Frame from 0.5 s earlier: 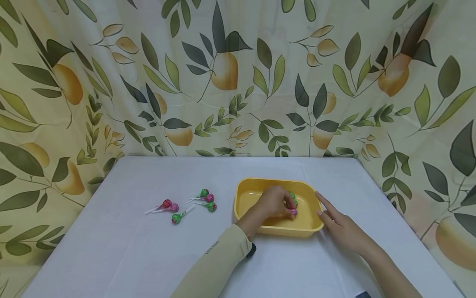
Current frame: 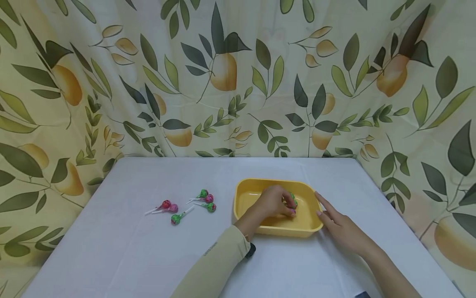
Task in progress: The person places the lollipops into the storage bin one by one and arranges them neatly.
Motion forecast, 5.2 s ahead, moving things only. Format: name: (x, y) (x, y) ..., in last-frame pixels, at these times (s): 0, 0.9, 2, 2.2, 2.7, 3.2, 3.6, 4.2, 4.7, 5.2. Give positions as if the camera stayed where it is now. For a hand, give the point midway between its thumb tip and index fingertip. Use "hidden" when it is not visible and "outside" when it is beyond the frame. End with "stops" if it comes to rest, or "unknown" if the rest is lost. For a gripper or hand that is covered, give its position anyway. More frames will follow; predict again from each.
left hand: (303, 211) (304, 204) (281, 194) (274, 192) (255, 189) (230, 184) (217, 186) (213, 191) stops

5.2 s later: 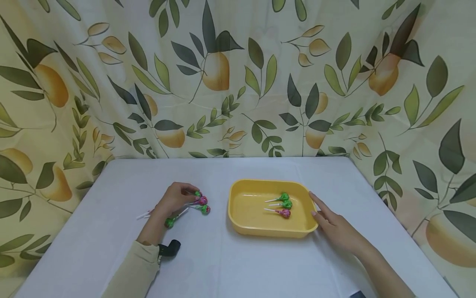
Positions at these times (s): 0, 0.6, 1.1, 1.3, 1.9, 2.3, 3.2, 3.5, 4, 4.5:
green lollipop: (197, 195) (197, 194) (198, 194) (198, 192) (201, 188) (210, 183) (236, 180) (246, 183) (262, 190) (275, 199)
left hand: (207, 194) (207, 195) (207, 195) (208, 193) (212, 189) (221, 185) (247, 182) (257, 184) (272, 192) (285, 202)

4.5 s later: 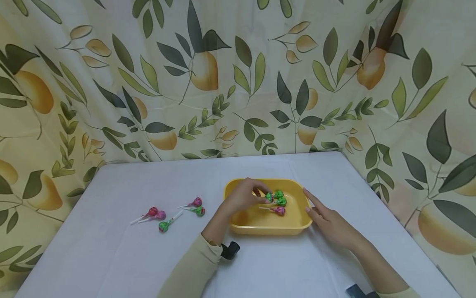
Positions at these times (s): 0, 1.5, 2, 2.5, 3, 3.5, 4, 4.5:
green lollipop: (269, 197) (283, 214) stops
left hand: (279, 199) (293, 216) (293, 216) (293, 216) (294, 213) (293, 211) (283, 201) (268, 197)

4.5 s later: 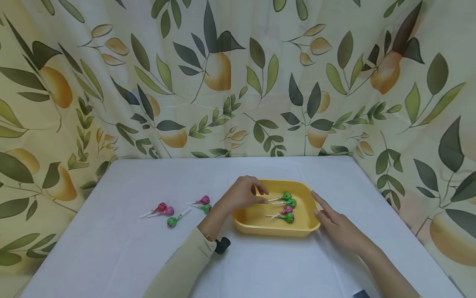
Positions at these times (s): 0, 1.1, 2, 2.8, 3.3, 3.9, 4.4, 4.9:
left hand: (276, 198) (243, 193) (220, 204) (217, 207) stops

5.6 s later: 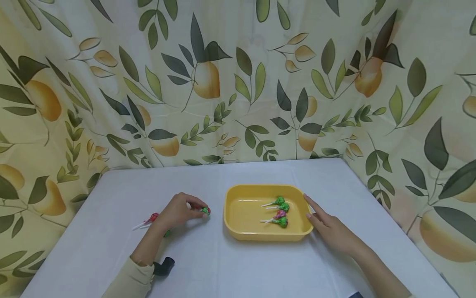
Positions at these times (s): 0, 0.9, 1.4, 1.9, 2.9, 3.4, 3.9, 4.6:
green and red lollipop: (205, 211) (217, 200) (231, 198) (244, 201) (276, 217) (282, 224) (287, 227) (287, 229)
left hand: (216, 212) (228, 202) (241, 200) (254, 203) (287, 219) (293, 226) (297, 228) (296, 229)

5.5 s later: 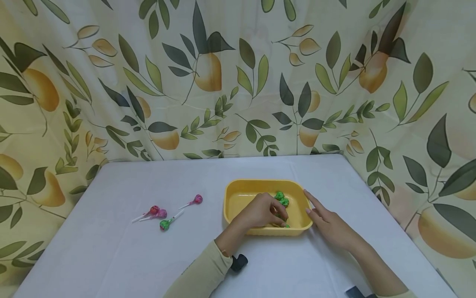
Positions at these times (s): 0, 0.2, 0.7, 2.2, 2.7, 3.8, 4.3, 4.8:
left hand: (295, 222) (295, 221) (292, 216) (247, 197) (228, 192) (208, 198) stops

